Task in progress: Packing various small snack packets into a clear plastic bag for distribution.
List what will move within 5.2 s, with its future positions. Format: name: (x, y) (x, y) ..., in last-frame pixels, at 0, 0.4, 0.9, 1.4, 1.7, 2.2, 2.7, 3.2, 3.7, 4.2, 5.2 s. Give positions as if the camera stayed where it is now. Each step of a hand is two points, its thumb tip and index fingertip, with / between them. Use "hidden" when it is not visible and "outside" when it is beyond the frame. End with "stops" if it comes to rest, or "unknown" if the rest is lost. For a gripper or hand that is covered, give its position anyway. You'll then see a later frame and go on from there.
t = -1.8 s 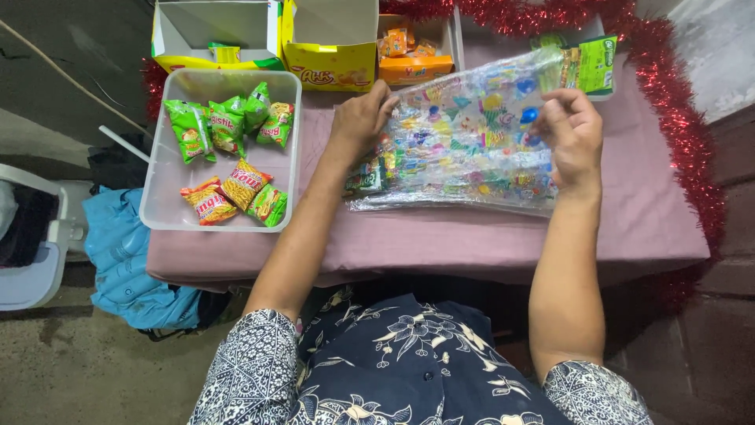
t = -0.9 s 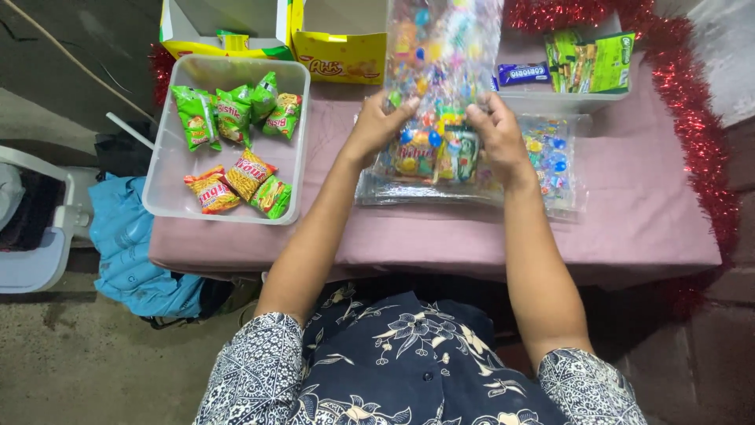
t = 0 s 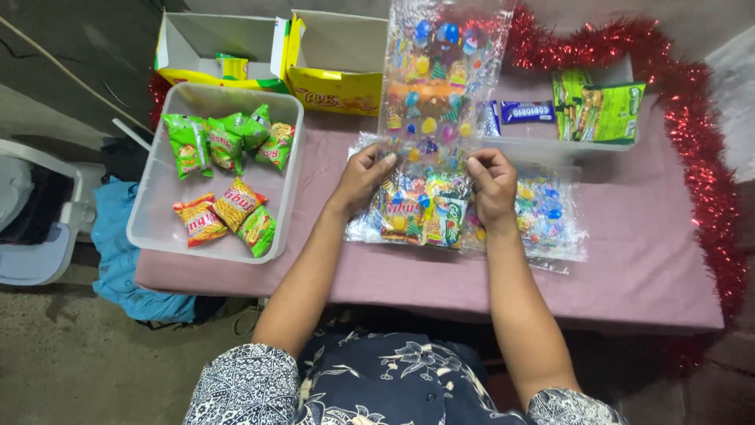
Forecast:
clear balloon-print plastic bag of snacks: (434, 136) (425, 150) (423, 158) (427, 157) (428, 157) (427, 155) (427, 156) (432, 159) (435, 159) (427, 163) (430, 171)
left hand: (397, 155)/(399, 150) (390, 161)/(393, 159) (393, 167)/(390, 159) (393, 162)/(388, 156) (386, 156)/(388, 154) (386, 158)/(384, 155) (378, 150)/(379, 142) (403, 136)/(361, 112) (419, 172)/(403, 132) (423, 172)/(414, 171) (437, 183)/(432, 175)
right hand: (470, 158)/(471, 155) (465, 165)/(468, 169) (463, 165)/(469, 162) (460, 169)/(462, 167) (463, 167)/(467, 164) (468, 161)/(473, 163) (466, 161)/(473, 162) (463, 166)/(469, 166) (460, 164)/(469, 164) (447, 173)/(456, 171) (438, 176)/(446, 180)

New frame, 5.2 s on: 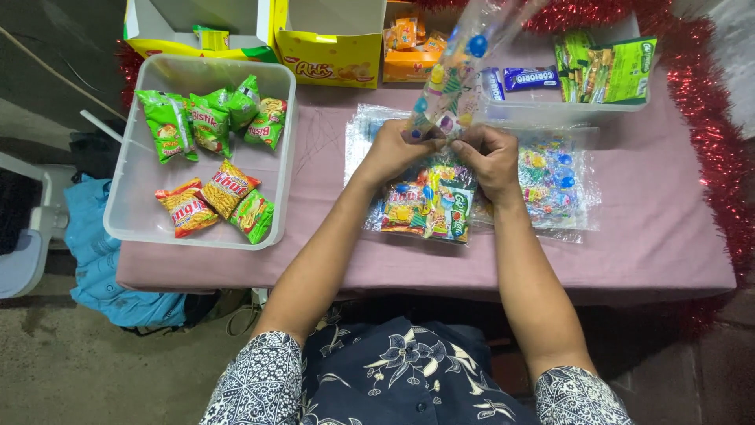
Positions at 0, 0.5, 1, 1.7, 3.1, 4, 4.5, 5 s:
left hand: (450, 148)/(443, 141) (439, 140)/(436, 131) (441, 138)/(437, 134) (437, 135)/(433, 135) (436, 140)/(433, 137) (441, 140)/(435, 139) (446, 138)/(438, 137) (449, 138)/(442, 131)
right hand: (449, 142)/(458, 146) (459, 134)/(468, 129) (462, 132)/(469, 129) (458, 134)/(460, 129) (451, 129)/(458, 128) (444, 137)/(455, 135) stops

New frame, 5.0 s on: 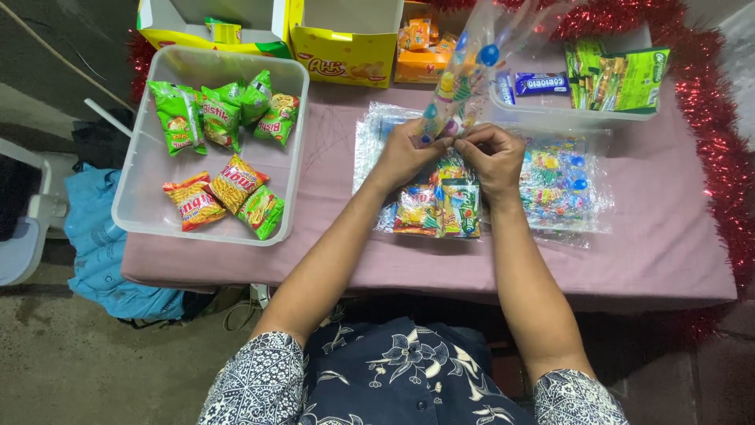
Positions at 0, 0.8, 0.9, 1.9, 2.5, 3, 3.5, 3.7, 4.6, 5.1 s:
left hand: (461, 141)/(454, 134) (458, 144)/(449, 137) (461, 144)/(452, 139) (455, 147)/(452, 137) (460, 141)/(452, 147) (461, 144)/(453, 143) (464, 141)/(439, 136) (448, 145)/(431, 135) (460, 149)/(453, 135) (458, 142)/(454, 129)

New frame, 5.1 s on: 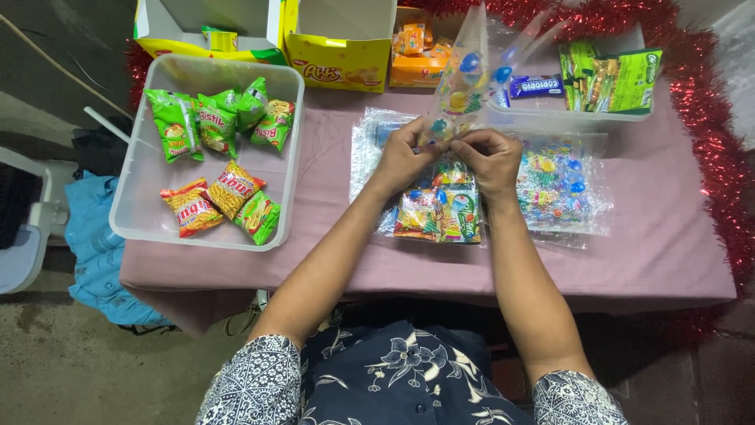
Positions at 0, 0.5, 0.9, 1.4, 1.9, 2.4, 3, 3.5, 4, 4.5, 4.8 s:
left hand: (452, 145)/(449, 132) (450, 136)/(441, 136) (453, 133)/(450, 137) (456, 140)/(455, 132) (452, 142)/(450, 131) (448, 146)/(431, 140) (451, 146)/(429, 143) (452, 143)/(437, 133) (448, 139)/(445, 130) (449, 143)/(448, 131) (449, 142)/(444, 138)

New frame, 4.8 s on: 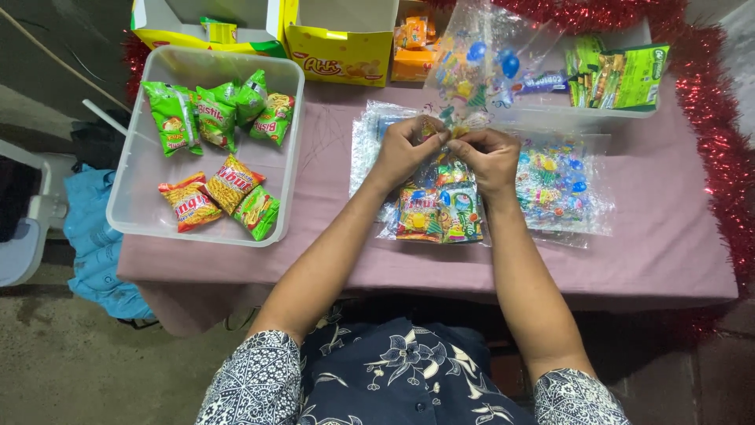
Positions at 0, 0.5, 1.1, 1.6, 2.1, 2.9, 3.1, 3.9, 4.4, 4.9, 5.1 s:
left hand: (451, 138)/(445, 134) (444, 137)/(419, 154) (448, 133)/(436, 143) (454, 136)/(440, 149) (445, 131)/(445, 128) (444, 134)/(443, 129) (448, 139)/(444, 131) (450, 139)/(443, 118) (455, 140)/(442, 128) (451, 137)/(448, 129) (448, 136)/(449, 127)
right hand: (439, 140)/(452, 138) (444, 143)/(456, 142) (450, 142)/(461, 143) (445, 145)/(458, 146) (445, 143)/(458, 145) (449, 139)/(461, 144) (441, 144)/(455, 146) (454, 133)/(463, 131) (449, 139)/(461, 136) (453, 135)/(464, 134) (448, 137)/(458, 136)

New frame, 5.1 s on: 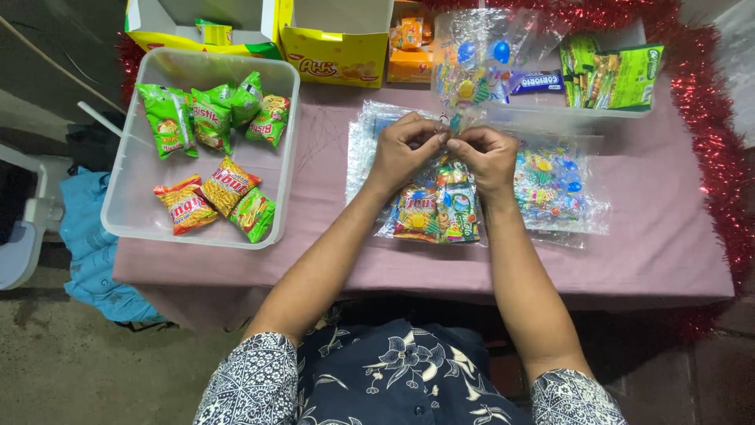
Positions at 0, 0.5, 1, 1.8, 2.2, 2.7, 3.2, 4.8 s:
left hand: (445, 138)/(446, 128) (448, 136)/(447, 127) (449, 134)/(449, 125) (448, 140)/(451, 113) (447, 140)/(454, 115) (441, 115)/(429, 119) (436, 88)/(424, 43) (454, 132)/(451, 127)

